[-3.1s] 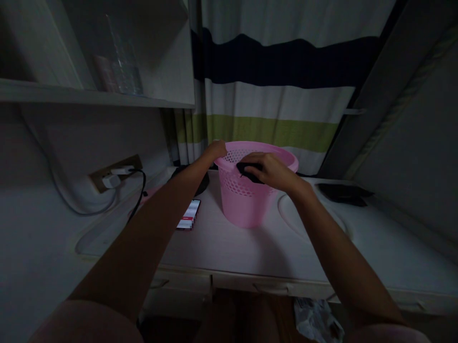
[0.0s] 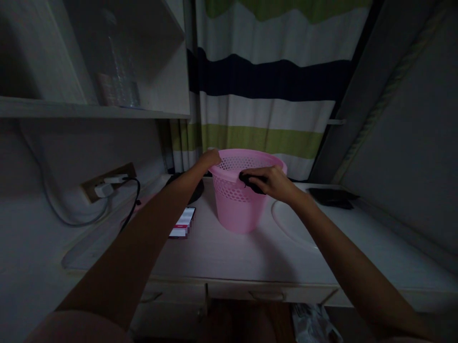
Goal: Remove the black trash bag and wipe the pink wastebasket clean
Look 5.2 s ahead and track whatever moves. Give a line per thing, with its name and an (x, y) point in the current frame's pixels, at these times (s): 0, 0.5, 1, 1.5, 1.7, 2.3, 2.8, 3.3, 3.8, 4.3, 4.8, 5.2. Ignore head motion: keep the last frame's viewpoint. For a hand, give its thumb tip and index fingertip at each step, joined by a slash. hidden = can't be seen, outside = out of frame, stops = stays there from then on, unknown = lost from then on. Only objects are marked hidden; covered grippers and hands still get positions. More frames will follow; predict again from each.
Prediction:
black wiping cloth: (251, 181) (225, 176) (231, 177) (250, 182) (238, 179) (233, 178) (230, 175) (217, 171) (259, 181) (230, 171) (227, 175) (264, 177)
right hand: (249, 179)/(239, 177) (223, 176)/(218, 174) (227, 177)/(223, 173) (245, 181)/(238, 175) (235, 179)/(229, 175) (231, 178)/(225, 174) (228, 175)/(221, 174) (218, 172)/(217, 168) (259, 179)/(249, 175) (227, 172)/(233, 172) (224, 179)/(229, 169) (259, 175)/(258, 176)

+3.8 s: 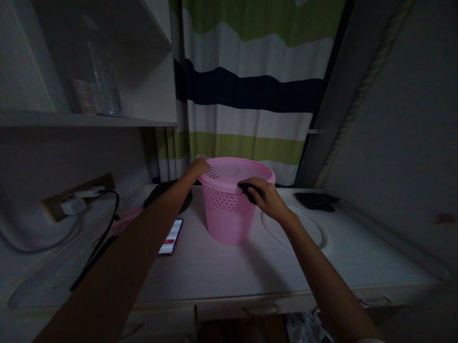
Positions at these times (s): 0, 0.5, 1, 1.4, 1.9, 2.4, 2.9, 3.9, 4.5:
black wiping cloth: (248, 191) (219, 181) (216, 185) (253, 186) (227, 180) (209, 180) (260, 184) (210, 179) (256, 186)
right hand: (247, 188)/(238, 185) (215, 182)/(221, 182) (212, 189)/(217, 179) (248, 184)/(246, 185) (226, 179)/(231, 183) (208, 184)/(214, 179) (255, 182)/(256, 189) (210, 182)/(216, 180) (248, 184)/(249, 186)

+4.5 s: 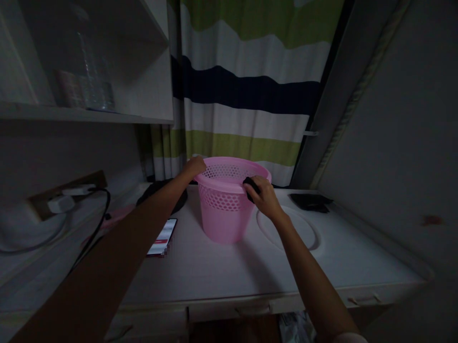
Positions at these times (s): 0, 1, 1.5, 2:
black wiping cloth: (250, 187) (232, 187) (214, 184) (209, 183)
right hand: (243, 184)/(243, 186) (228, 186)/(232, 187) (214, 188)/(216, 180) (213, 188)/(211, 182)

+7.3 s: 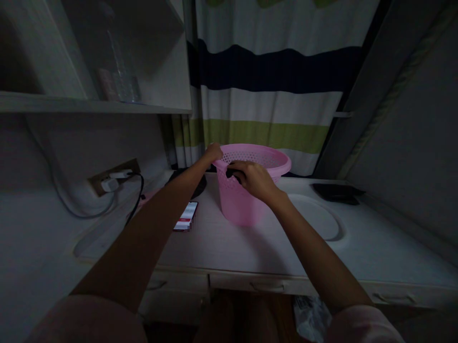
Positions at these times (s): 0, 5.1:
black wiping cloth: (233, 172) (242, 166)
right hand: (236, 172)/(226, 169) (240, 171)/(237, 170)

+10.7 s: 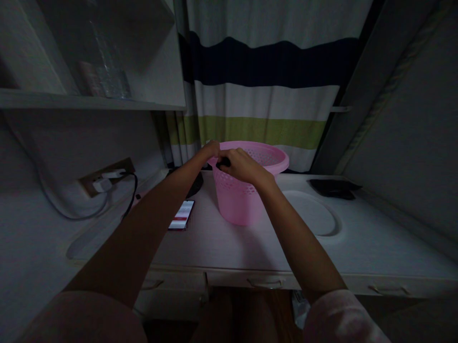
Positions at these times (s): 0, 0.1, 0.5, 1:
black wiping cloth: (223, 163) (228, 164) (248, 167) (228, 164)
right hand: (223, 166)/(218, 163) (227, 169)/(222, 165) (244, 172)/(239, 169) (226, 168)/(220, 165)

